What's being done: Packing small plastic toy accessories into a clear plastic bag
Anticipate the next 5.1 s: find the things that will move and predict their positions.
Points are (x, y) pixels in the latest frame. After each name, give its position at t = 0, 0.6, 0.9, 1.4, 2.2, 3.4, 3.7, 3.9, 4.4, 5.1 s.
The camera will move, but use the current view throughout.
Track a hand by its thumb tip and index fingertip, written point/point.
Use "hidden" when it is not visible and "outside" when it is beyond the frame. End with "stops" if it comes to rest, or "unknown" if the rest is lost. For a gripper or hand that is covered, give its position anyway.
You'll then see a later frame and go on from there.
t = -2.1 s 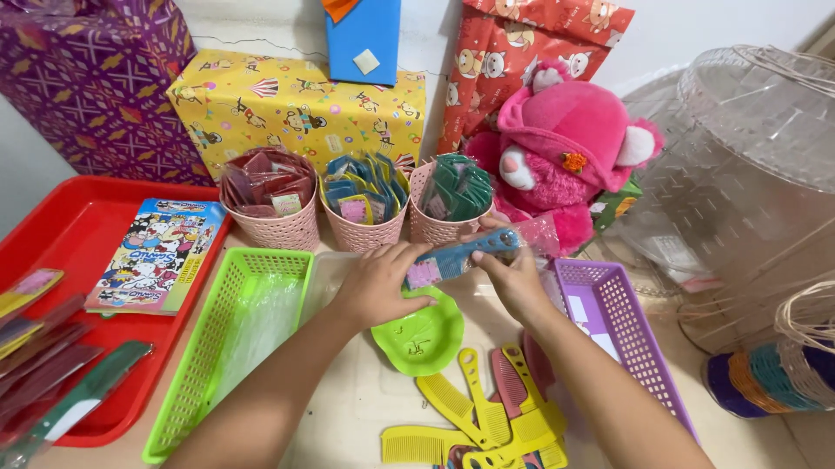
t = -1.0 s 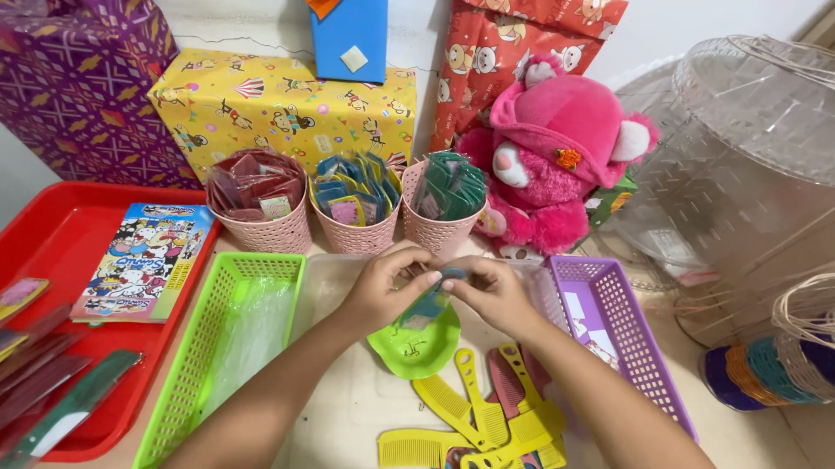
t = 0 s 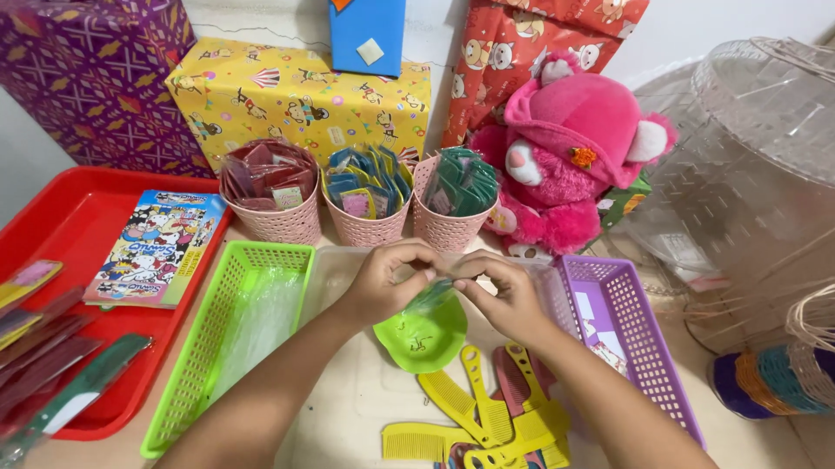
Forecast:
blue comb in clear sleeve with pink label: (429, 296) (430, 302) (431, 301) (425, 295) (423, 294) (426, 303) (429, 298) (417, 290) (384, 268) (413, 315)
left hand: (436, 271)/(446, 269) (447, 275)/(456, 265) (450, 279)/(444, 244) (437, 264)/(425, 239) (431, 253)/(432, 247) (449, 279)/(446, 270) (446, 280)/(446, 275) (446, 288)/(440, 280) (447, 283)/(441, 278) (437, 266)/(434, 251)
right hand: (452, 280)/(451, 280) (455, 280)/(452, 279) (452, 273)/(453, 272) (439, 264)/(441, 255) (447, 254)/(440, 250) (441, 278)/(435, 273) (446, 282)/(442, 275) (447, 286)/(444, 278) (456, 283)/(457, 281) (454, 262)/(448, 259)

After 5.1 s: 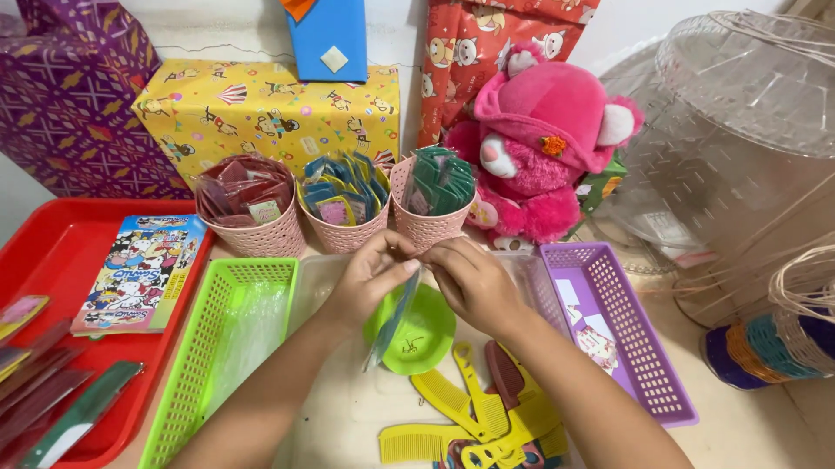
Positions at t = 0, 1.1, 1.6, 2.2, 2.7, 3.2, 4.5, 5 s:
blue comb in clear sleeve with pink label: (394, 319) hidden (356, 327) (360, 329) (359, 332) (360, 317) (381, 329) (387, 331)
left hand: (415, 268)/(412, 253) (408, 292)/(433, 291) (407, 293)/(420, 284) (406, 294)/(424, 280) (406, 294)/(427, 283) (398, 273)/(410, 239) (413, 285)/(423, 242) (417, 290)/(427, 247)
right hand: (429, 263)/(422, 260) (429, 271)/(453, 286) (427, 268)/(416, 259) (429, 276)/(419, 262) (441, 261)/(429, 240) (402, 326)/(397, 320) (417, 259)/(415, 259) (420, 263)/(417, 262)

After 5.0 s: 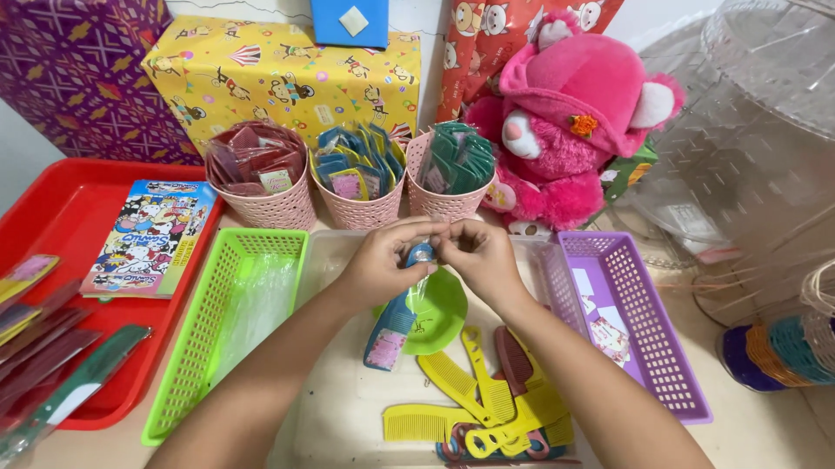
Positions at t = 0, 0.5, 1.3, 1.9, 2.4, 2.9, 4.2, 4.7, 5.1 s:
blue comb in clear sleeve with pink label: (399, 309) (399, 309) (402, 310) (418, 310) (432, 306) (417, 343) (406, 238) (434, 191) (401, 193)
left hand: (432, 269)/(445, 225) (435, 271)/(448, 229) (445, 268)/(446, 216) (431, 239)/(429, 224) (429, 242)/(429, 226) (428, 247)/(437, 232) (354, 192)/(346, 177) (356, 197)/(353, 178) (347, 208)/(352, 191)
right hand: (436, 241)/(433, 240) (438, 245)/(442, 238) (446, 234)/(457, 228) (437, 246)/(440, 233) (441, 241)/(431, 243) (440, 251)/(437, 252) (432, 295)/(420, 258) (488, 203)/(500, 178) (461, 196)/(446, 174)

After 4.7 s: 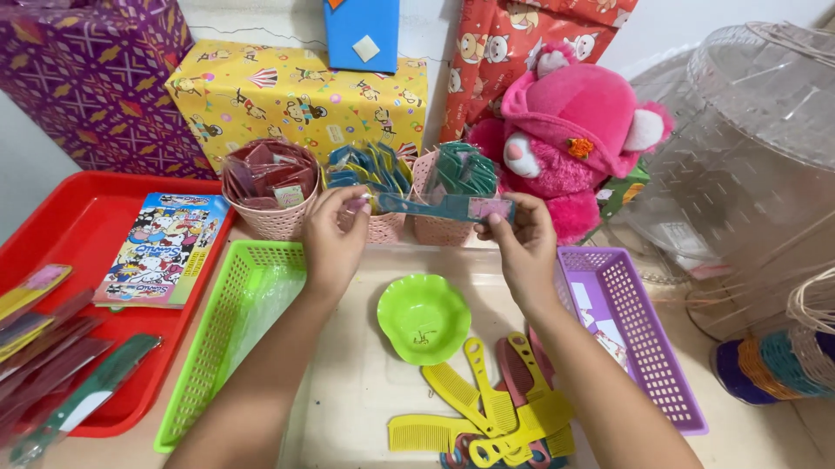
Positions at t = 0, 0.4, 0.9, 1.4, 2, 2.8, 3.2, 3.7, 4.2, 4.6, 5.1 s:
blue comb in clear sleeve with pink label: (444, 206) (413, 207) (361, 195) (361, 196) stops
clear plastic sleeve: hidden hidden hidden hidden hidden hidden (263, 328) (262, 323) (444, 260) (442, 248) (443, 252)
left hand: (368, 211)/(367, 192) (359, 221)/(365, 205) (347, 212)/(348, 187) (347, 212)/(345, 184) (331, 255)/(333, 255) (266, 301)/(275, 283) (276, 313)/(279, 279) (285, 266)/(306, 234) (432, 287)/(444, 251) (393, 252)/(396, 239) (394, 227)/(396, 226)
right hand: (495, 217)/(506, 194) (471, 211)/(457, 190) (385, 185)/(362, 176) (399, 204)/(363, 183) (476, 321)/(457, 278) (502, 314)/(497, 270) (491, 308)/(496, 271) (488, 305)/(491, 272) (478, 241)/(485, 241) (503, 236)/(505, 223) (495, 239)/(493, 234)

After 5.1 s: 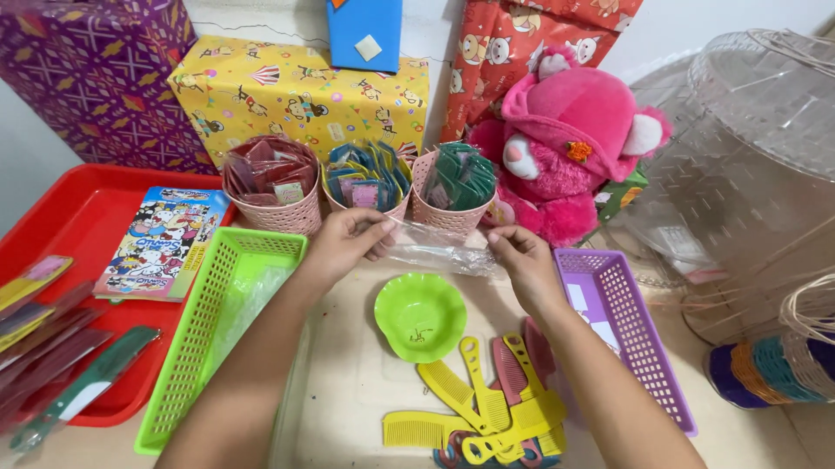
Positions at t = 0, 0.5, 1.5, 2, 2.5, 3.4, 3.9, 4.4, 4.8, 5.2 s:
clear plastic sleeve: (438, 250) (437, 250) (434, 242) (442, 226) (450, 245) (450, 262) (439, 256) (435, 252) (426, 239) (423, 236)
yellow plastic comb: (481, 388) (481, 388) (481, 388) (481, 388) (481, 388) (481, 388) (482, 388) (484, 327) (502, 215) (494, 220)
left hand: (390, 225)/(393, 223) (394, 233)/(397, 233) (371, 193)/(383, 201) (376, 202)/(376, 193) (435, 228)/(439, 205) (423, 262)/(427, 258) (413, 254)/(421, 246) (411, 249)/(419, 251) (408, 241)/(415, 242) (407, 237)/(413, 240)
right hand: (491, 238)/(489, 233) (486, 239)/(487, 227) (496, 233)/(505, 224) (509, 227)/(517, 221) (470, 252)/(479, 241) (491, 344)/(495, 345) (477, 354)/(479, 338) (493, 294)/(482, 277) (553, 212)/(558, 197) (542, 218)/(547, 204)

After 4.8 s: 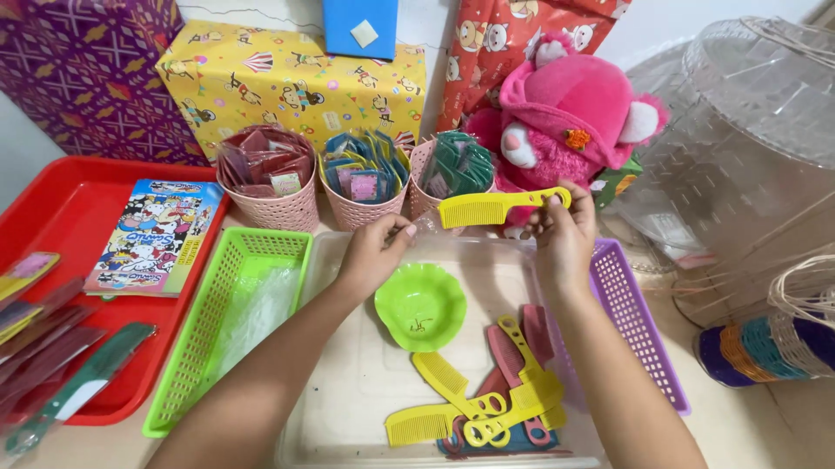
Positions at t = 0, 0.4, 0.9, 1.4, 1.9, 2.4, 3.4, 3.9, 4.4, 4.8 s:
clear plastic sleeve: (428, 228) (424, 225) (418, 240) (416, 255) (417, 256) (408, 289) (444, 242) (461, 222) (462, 226) (460, 231)
yellow plastic comb: (502, 203) (494, 208) (481, 218) (458, 236) (420, 256) (395, 297) (429, 252) (436, 232) (432, 237) (431, 239)
left hand: (410, 230)/(416, 230) (408, 226)/(414, 229) (410, 234)/(416, 235) (430, 263)/(429, 245) (437, 262)/(433, 248) (432, 257)/(430, 238) (429, 249)/(428, 237) (421, 263)/(428, 222) (416, 263)/(426, 224) (411, 263)/(424, 227)
right hand: (553, 200)/(559, 184) (542, 205)/(547, 191) (529, 206)/(531, 191) (499, 219)/(512, 197) (459, 247)/(450, 237) (448, 261)/(440, 255) (476, 232)/(480, 222) (505, 218)/(509, 216) (577, 284)/(562, 271) (567, 300)/(560, 287)

